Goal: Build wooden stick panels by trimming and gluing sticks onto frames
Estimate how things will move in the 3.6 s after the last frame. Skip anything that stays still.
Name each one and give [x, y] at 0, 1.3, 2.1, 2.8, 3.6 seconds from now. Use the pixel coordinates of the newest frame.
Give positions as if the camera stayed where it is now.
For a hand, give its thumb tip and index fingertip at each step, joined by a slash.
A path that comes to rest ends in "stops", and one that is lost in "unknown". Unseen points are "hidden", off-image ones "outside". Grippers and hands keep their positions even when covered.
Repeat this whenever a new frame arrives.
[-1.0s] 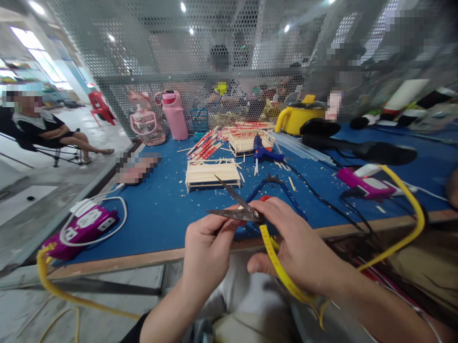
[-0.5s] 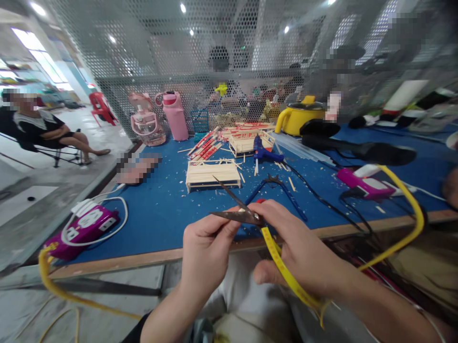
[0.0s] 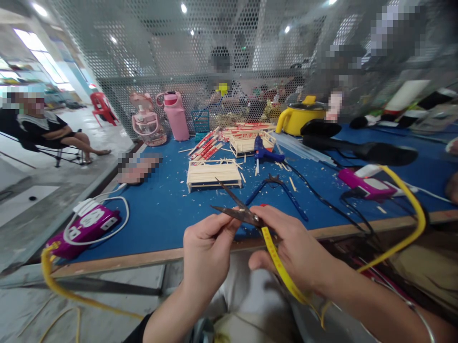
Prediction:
scissors with yellow and red handles: [260, 222] [262, 222] [263, 226] [276, 227] [303, 198]
single wooden stick: [232, 223] [234, 220] [236, 224] [244, 218] [214, 189]
left hand: [238, 219]/[244, 213] [230, 224]/[242, 218] [235, 226]/[247, 224] [244, 221]/[251, 217] [229, 187]/[239, 177]
right hand: [245, 264]/[245, 216] [253, 286]/[247, 210] [258, 299]/[245, 212] [259, 245]/[264, 221] [264, 173]/[257, 175]

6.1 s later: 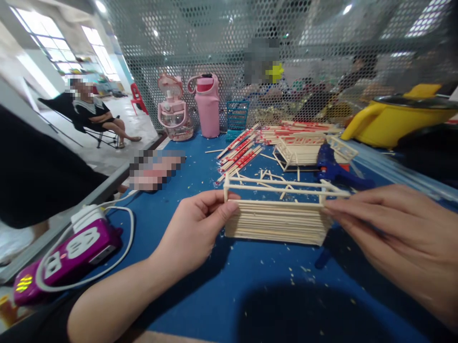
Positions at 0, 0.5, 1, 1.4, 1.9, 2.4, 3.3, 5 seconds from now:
wooden stick panel with frame: [276, 213] [265, 215] [265, 216] [266, 218] [262, 218] [261, 217] [257, 220] [259, 211]
single wooden stick: [278, 202] [271, 195] [266, 188] [262, 183] stops
blue hot glue gun: [335, 170] [335, 170] [335, 170] [335, 170] [335, 170] [335, 170] [336, 173] outside
left hand: [240, 201]/[243, 204] [238, 203]/[234, 199] [236, 208]/[232, 203] [232, 223]/[232, 221] [230, 235]/[234, 224] [224, 234]/[220, 228] [234, 246]/[236, 234] [240, 232]/[239, 234]
right hand: [335, 214]/[325, 205] [329, 216]/[329, 199] [326, 208]/[323, 209] [332, 215]/[329, 222] [331, 218]/[327, 223] [335, 226]/[328, 219] [384, 201]/[356, 177] outside/[433, 235]

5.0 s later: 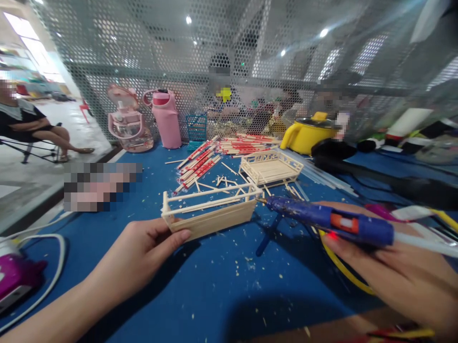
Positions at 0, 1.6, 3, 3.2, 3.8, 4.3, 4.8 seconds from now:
wooden stick panel with frame: [213, 213] [217, 209] [216, 205] [217, 206] [162, 155] [195, 181] [218, 216]
single wooden stick: [214, 188] [214, 188] [214, 188] [214, 188] [214, 188] [224, 215] [244, 268]
blue hot glue gun: [333, 221] hidden hidden [327, 173] [276, 174] stops
left hand: [189, 235]/[192, 237] [192, 236]/[201, 224] [190, 237]/[200, 228] [184, 229]/[196, 220] [138, 190]/[142, 190] [161, 205]/[170, 194] [179, 228]/[187, 225]

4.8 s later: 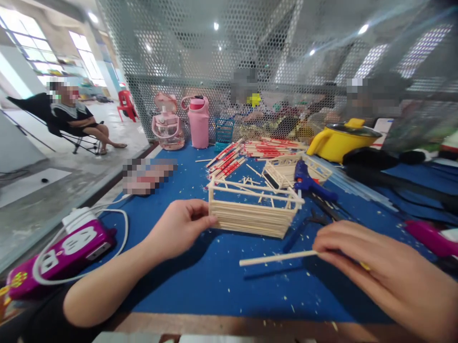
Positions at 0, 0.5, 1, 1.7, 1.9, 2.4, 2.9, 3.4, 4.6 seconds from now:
wooden stick panel with frame: [253, 211] [255, 214] [253, 212] [252, 211] [253, 212] [251, 212] [253, 201] [293, 197] [269, 204]
single wooden stick: [279, 257] [251, 211] [245, 210] [244, 209] [244, 208] hidden hidden hidden hidden
left hand: [220, 216]/[223, 216] [222, 222]/[232, 217] [222, 222]/[231, 218] [222, 222]/[231, 218] [222, 222]/[232, 216] [225, 222]/[231, 214] [228, 219]/[227, 212] [272, 171]/[261, 143] [270, 188]/[241, 149]
right hand: [325, 252]/[315, 254] [304, 228]/[290, 220] [296, 222]/[284, 215] [292, 218]/[283, 214] [290, 217]/[283, 214] [315, 207]/[307, 198] [298, 214]/[290, 206] [314, 168]/[299, 175] [290, 187]/[273, 181]

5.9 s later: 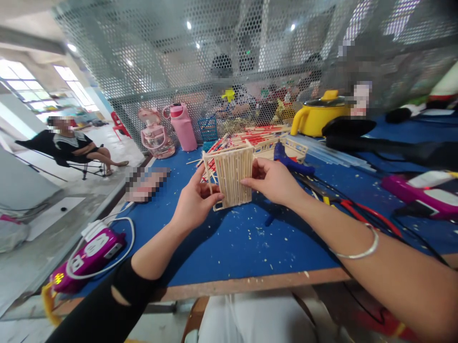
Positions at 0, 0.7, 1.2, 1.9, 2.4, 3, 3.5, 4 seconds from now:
left hand: [225, 195]/[210, 161] [225, 198]/[210, 165] [224, 198]/[214, 165] [212, 178]/[189, 152] [213, 175]/[190, 151] [214, 175]/[194, 152] [215, 177]/[196, 152] [216, 177]/[199, 152]
right hand: [241, 181]/[244, 175] [242, 184]/[243, 175] [243, 183]/[242, 173] [241, 185]/[240, 174] [239, 186]/[235, 180] stops

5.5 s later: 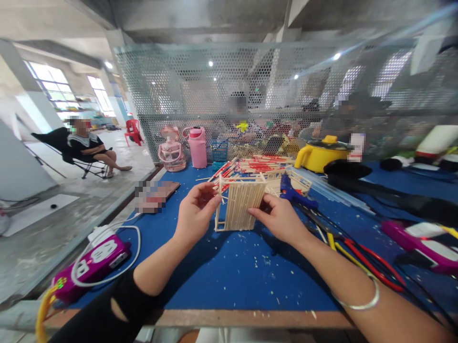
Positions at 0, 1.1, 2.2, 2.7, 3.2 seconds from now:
left hand: [220, 196]/[214, 185] [229, 202]/[213, 177] stops

